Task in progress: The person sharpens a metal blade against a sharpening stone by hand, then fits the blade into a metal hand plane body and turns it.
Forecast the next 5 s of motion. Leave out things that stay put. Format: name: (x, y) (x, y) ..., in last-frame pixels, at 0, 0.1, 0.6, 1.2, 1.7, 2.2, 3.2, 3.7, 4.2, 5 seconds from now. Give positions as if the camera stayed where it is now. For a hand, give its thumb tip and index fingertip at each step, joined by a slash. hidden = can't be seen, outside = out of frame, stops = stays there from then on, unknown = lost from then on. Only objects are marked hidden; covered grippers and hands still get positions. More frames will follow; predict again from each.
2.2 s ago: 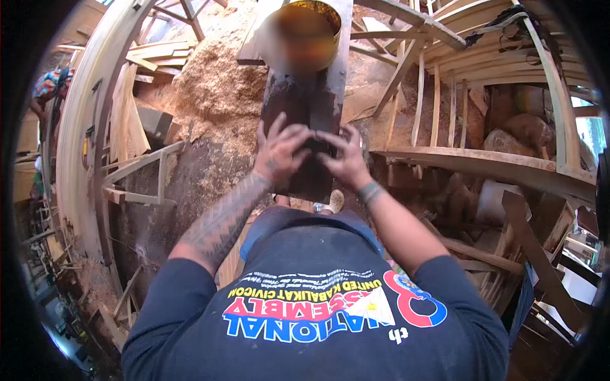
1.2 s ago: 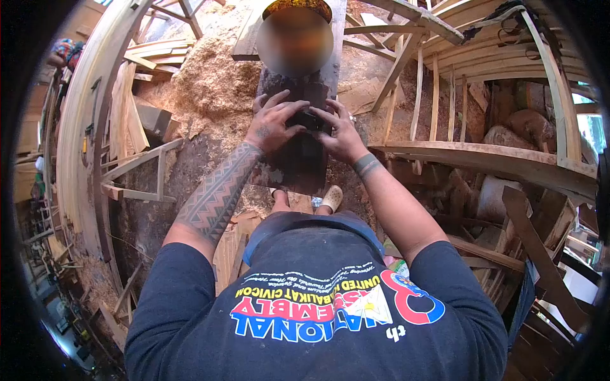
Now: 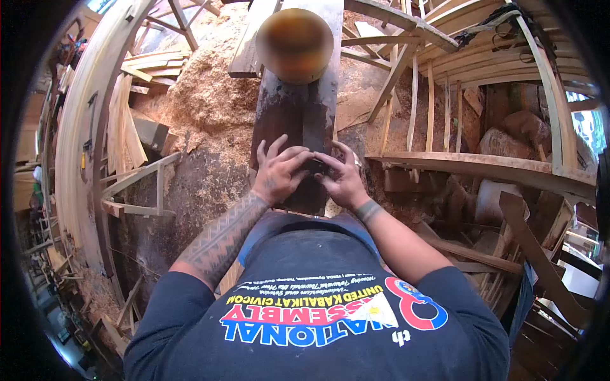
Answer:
metal planer blade in dark holder: (313, 166) (308, 141) (312, 165) (311, 165) (310, 152) (310, 144) (314, 166) (312, 165) (310, 148) (305, 142)
left hand: (305, 171)/(309, 150) (301, 149)/(303, 130) (302, 172)/(307, 154) (304, 170)/(307, 151) (303, 159)/(307, 142) (302, 153)/(306, 134) (305, 173)/(309, 155) (304, 171)/(309, 155) (302, 161)/(306, 142) (306, 150)/(305, 132)
right hand: (318, 177)/(316, 155) (312, 153)/(311, 129) (316, 174)/(315, 151) (317, 172)/(316, 150) (314, 164)/(316, 142) (314, 156)/(315, 133) (316, 176)/(317, 155) (318, 175)/(319, 155) (313, 164)/(314, 142) (372, 189)/(374, 183)

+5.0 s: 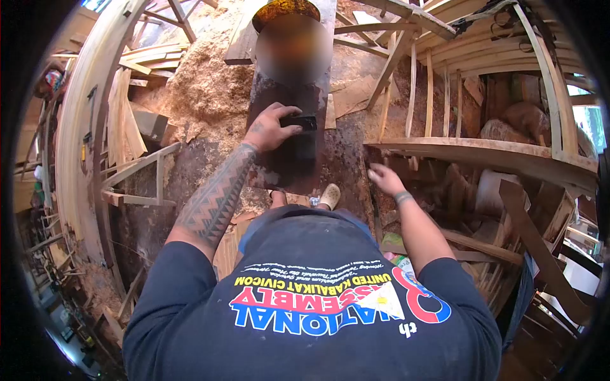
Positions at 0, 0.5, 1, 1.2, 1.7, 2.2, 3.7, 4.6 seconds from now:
metal planer blade in dark holder: (297, 123) (269, 152) (297, 182) (306, 191) (320, 195) (329, 199) (342, 207) (336, 196)
left hand: (298, 130)/(298, 113) (262, 145)/(271, 147) (286, 172)/(302, 175) (302, 183)/(315, 188) (302, 172)/(334, 176) (310, 175)/(347, 181) (337, 186)/(336, 184) (317, 168)/(327, 176)
right hand: (368, 173)/(370, 167) (383, 213)/(386, 208) (385, 194)/(389, 188) (375, 197)/(379, 187) (386, 204)/(390, 200) (371, 196)/(376, 189) (359, 174)/(353, 176) (358, 181)/(357, 173)

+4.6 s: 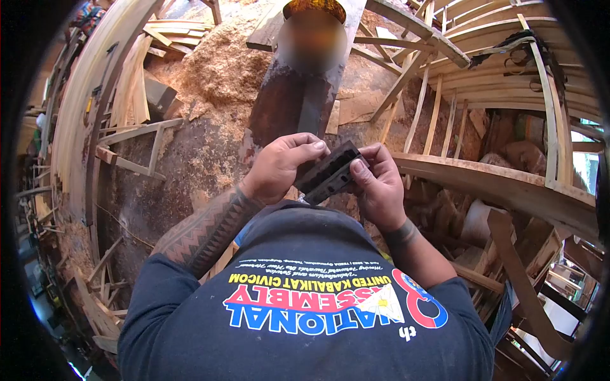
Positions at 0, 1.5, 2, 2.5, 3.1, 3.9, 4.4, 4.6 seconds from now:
left hand: (318, 143)/(325, 153) (309, 166)/(319, 160) (288, 135)/(310, 150) (309, 137)/(319, 149) (308, 140)/(316, 149) (317, 149)/(315, 149) (326, 162)/(312, 154) (322, 159)/(309, 156)
right hand: (355, 161)/(355, 156) (339, 193)/(333, 164) (342, 187)/(334, 166) (341, 179)/(334, 158) (337, 181)/(333, 161) (325, 181)/(327, 158) (322, 186)/(323, 170) (320, 185)/(321, 165)

